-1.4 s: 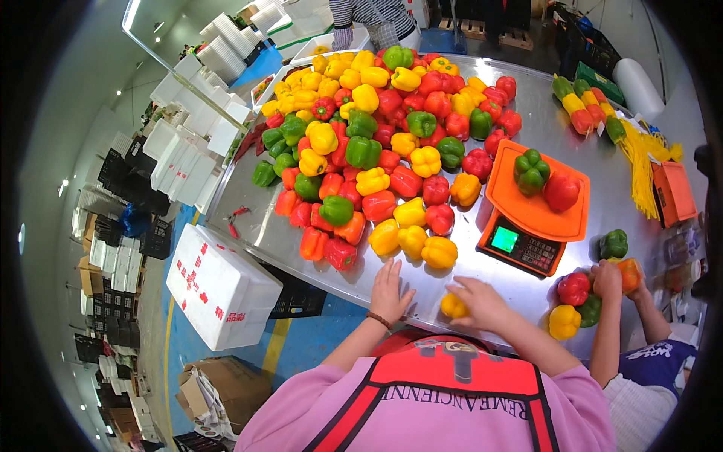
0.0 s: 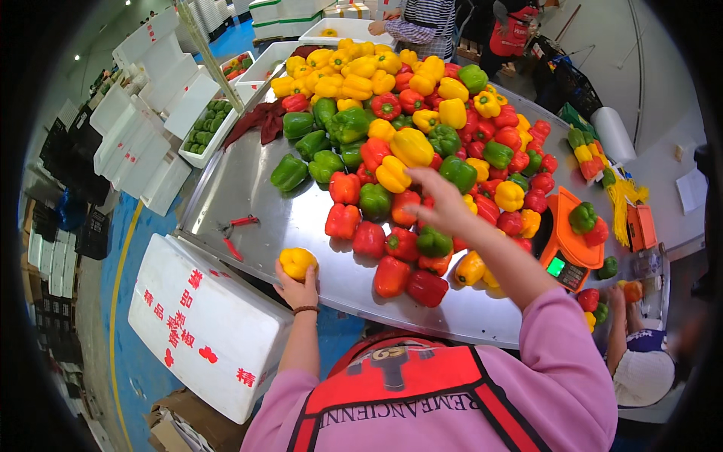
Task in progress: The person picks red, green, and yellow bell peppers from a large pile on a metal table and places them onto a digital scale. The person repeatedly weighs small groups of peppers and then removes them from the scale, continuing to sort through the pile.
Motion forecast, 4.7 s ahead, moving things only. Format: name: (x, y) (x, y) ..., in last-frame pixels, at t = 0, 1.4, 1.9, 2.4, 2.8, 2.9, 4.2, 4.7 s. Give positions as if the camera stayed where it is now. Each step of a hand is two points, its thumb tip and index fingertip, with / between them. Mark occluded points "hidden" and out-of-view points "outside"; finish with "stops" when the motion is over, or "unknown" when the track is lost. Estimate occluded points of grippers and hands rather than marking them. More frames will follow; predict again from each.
yellow bell pepper: (297, 263) (291, 266) (288, 259) (294, 263) (295, 270) (293, 274) (283, 256) (289, 256)
small yellow bell pepper: hidden (522, 148) (592, 256) (591, 247) stops
yellow bell pepper: (423, 82) (423, 82) (423, 82) (423, 82) (423, 84) (417, 82) (513, 278) (510, 230)
left hand: (310, 266)/(277, 259) (304, 270)/(271, 264) (298, 264)/(268, 256) (304, 269)/(272, 262) (308, 276)/(272, 272) (308, 278)/(271, 274) (293, 259)/(263, 254) (304, 266)/(270, 255)
right hand: (407, 206)/(408, 170) (532, 168)/(532, 136) (591, 268)/(601, 245) (511, 147)/(517, 131) (428, 91)/(428, 71) (422, 91)/(424, 70) (516, 288)/(530, 275) (513, 240)/(526, 229)

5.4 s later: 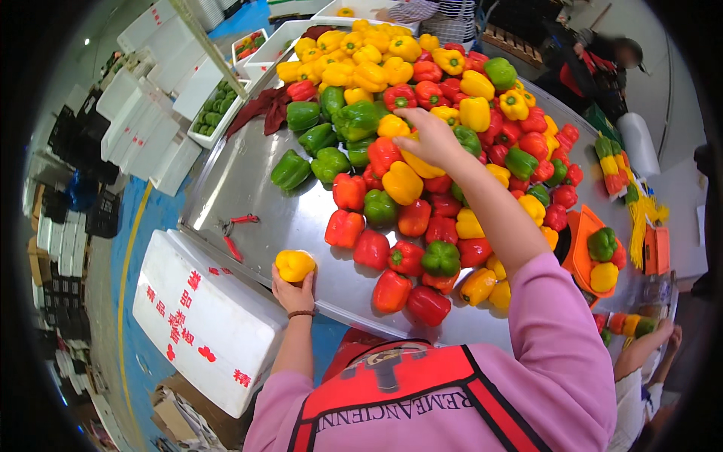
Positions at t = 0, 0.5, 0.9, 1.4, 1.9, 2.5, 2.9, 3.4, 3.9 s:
yellow bell pepper: (295, 266) (290, 252) (301, 204) (309, 206) (321, 188) (315, 195) (325, 197) stops
green bell pepper: (357, 121) (354, 126) (350, 127) (430, 114) (415, 110) stops
left hand: (311, 275)/(274, 264) (301, 260)/(286, 246) (292, 210)/(297, 200) (288, 204)/(308, 201) (299, 190)/(318, 178) (295, 198)/(312, 190) (304, 202)/(320, 194) stops
right hand: (397, 142)/(399, 113) (360, 129)/(364, 105) (360, 139)/(357, 107) (425, 126)/(432, 87) (333, 205)/(306, 161) (407, 77)/(414, 65) (403, 76)/(411, 62) (405, 84)/(407, 63) (405, 75)/(414, 58)

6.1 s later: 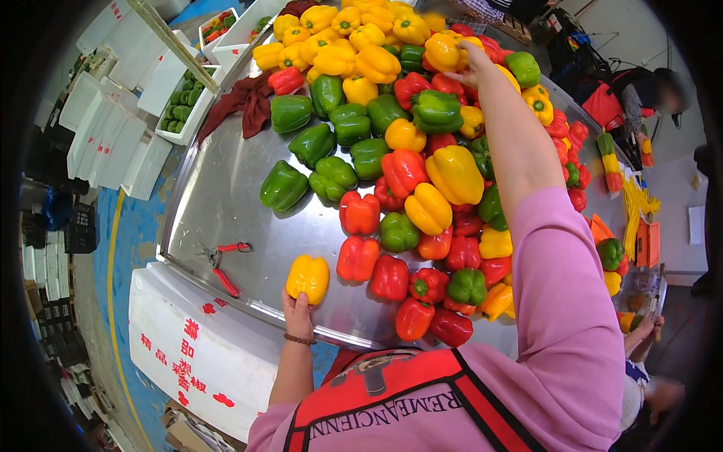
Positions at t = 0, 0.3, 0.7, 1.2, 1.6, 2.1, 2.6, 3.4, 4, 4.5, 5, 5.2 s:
yellow bell pepper: (307, 279) (307, 279) (307, 278) (329, 253) (334, 271) (308, 350) (185, 422) hidden hidden hidden hidden hidden
yellow bell pepper: (445, 51) (446, 51) (444, 36) outside outside outside hidden hidden hidden hidden hidden hidden
yellow bell pepper: hidden hidden hidden hidden hidden hidden hidden hidden (355, 88) (355, 88) (366, 108) (371, 119)
left hand: (301, 290)/(294, 277) (301, 291)/(294, 278) (300, 290)/(294, 278) (320, 280)/(299, 239) (305, 279)/(310, 252) (283, 366)/(282, 330) (188, 434)/(189, 425) (147, 396)/(144, 383) (291, 296)/(280, 257) (358, 122)/(340, 101) (347, 85)/(323, 73) (347, 90)/(321, 75)
right hand: (455, 42)/(457, 48) (456, 41)/(455, 48) (458, 42)/(465, 53) (361, 266)/(317, 199) (351, 296)/(326, 239) (337, 368)/(297, 314) (260, 388)/(243, 370) (256, 396)/(243, 382) (457, 349)/(458, 326) (487, 325)/(491, 304) (489, 321)/(497, 304) (484, 320)/(492, 302)

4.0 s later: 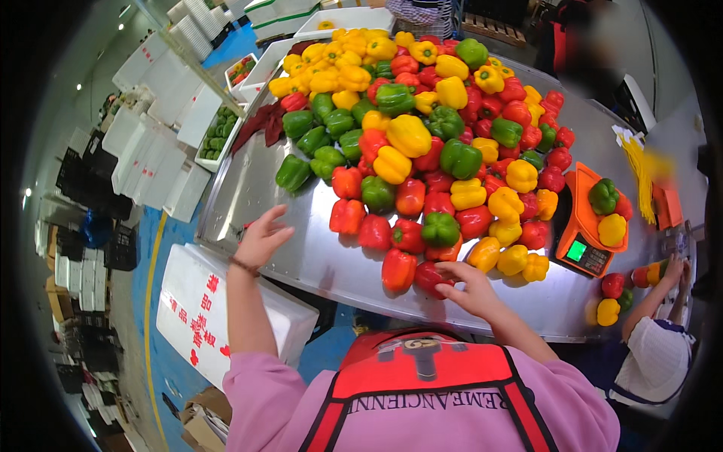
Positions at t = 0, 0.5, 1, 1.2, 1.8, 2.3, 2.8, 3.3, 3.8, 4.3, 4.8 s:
yellow bell pepper: (346, 99) (346, 99) (350, 109) (352, 114) (360, 134) (468, 188) (473, 193) (491, 148) stops
yellow bell pepper: (325, 81) (325, 81) (325, 81) (325, 81) (325, 81) (347, 91) (341, 94) (417, 110) (493, 203) (537, 243) (602, 223)
large yellow bell pepper: (354, 78) (354, 78) (354, 78) (354, 78) (354, 78) (354, 78) (354, 78) (354, 78) (385, 66) (358, 67) (323, 97)
left hand: (289, 232)/(285, 208) (348, 121)/(335, 109) (347, 102)/(328, 95) (347, 105)/(327, 96) (349, 137)/(351, 110) (340, 101)/(348, 77) (339, 106)/(336, 82) (420, 124)/(415, 86) (387, 62)/(366, 47) (358, 74)/(343, 65) (314, 110)/(326, 98)
right hand: (438, 290)/(437, 267) (470, 269)/(473, 250) (472, 265)/(481, 251) (466, 264)/(475, 250) (449, 217)/(452, 190) (486, 188)/(478, 180) (480, 195)/(490, 184) (482, 173)/(510, 152) (521, 198)/(506, 188) (557, 244)/(551, 236) (593, 221)/(618, 218)

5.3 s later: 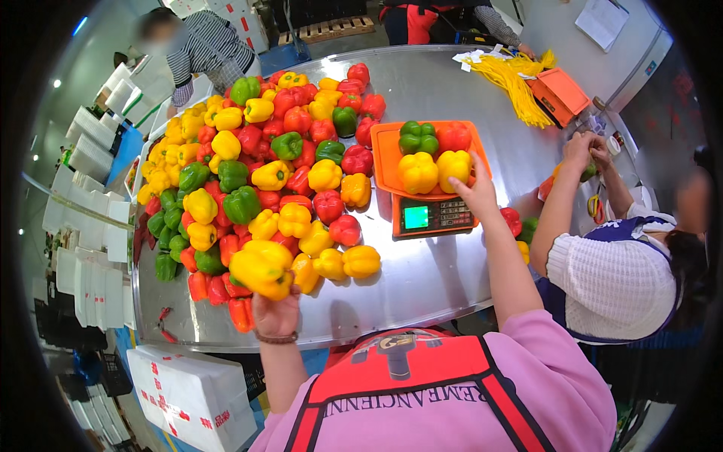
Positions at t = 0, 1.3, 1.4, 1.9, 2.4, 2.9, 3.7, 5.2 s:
small yellow bell pepper: (454, 169) (416, 275) stops
yellow bell pepper: (417, 173) (416, 172) (427, 173) (443, 163) (443, 163) (443, 163) (443, 163) (522, 130)
large yellow bell pepper: (262, 269) (368, 246) (369, 250) (367, 247) (306, 242) (312, 247) (319, 236) (319, 236)
red bell pepper: (453, 138) (453, 138) (453, 138) (453, 138) (453, 138) (451, 135) (496, 135) (496, 135)
left hand: (255, 292)/(266, 260) (366, 267)/(353, 233) (368, 270)/(353, 236) (378, 264)/(343, 230) (320, 251)/(277, 232) (324, 259)/(281, 239) (404, 246)/(387, 214) (363, 271)/(348, 250)
right hand: (454, 179)/(475, 152) (411, 190)/(429, 154) (422, 189)/(441, 155) (459, 235)/(467, 215) (457, 248)/(457, 237) (447, 144)/(456, 117) (447, 131)/(453, 102) (512, 132)/(531, 124)

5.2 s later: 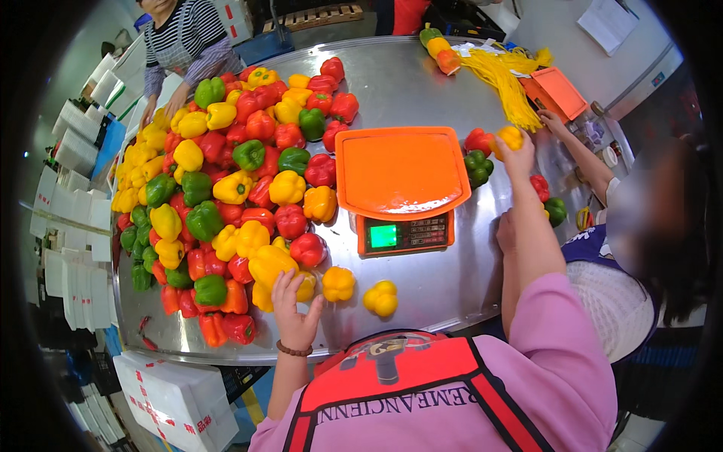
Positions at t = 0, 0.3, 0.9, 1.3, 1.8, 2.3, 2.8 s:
yellow bell pepper: (509, 139) (508, 169) (495, 167) stops
large yellow bell pepper: (272, 266) (273, 263) (286, 270) (357, 266) (433, 171) (427, 175) (427, 175)
green bell pepper: (203, 220) (203, 220) (203, 220) (203, 220) (206, 217) (203, 208) (367, 215)
left hand: (322, 298)/(305, 276) (296, 290)/(271, 270) (303, 278)/(265, 253) (342, 301)/(310, 252) (222, 223)/(188, 211) (218, 213)/(189, 202) (350, 232)/(373, 223)
right hand: (498, 140)/(520, 131) (508, 153)/(525, 151) (350, 285)/(344, 246) (372, 281)/(372, 228) (431, 179)/(460, 151) (437, 233)/(463, 205) (369, 237)/(372, 191)

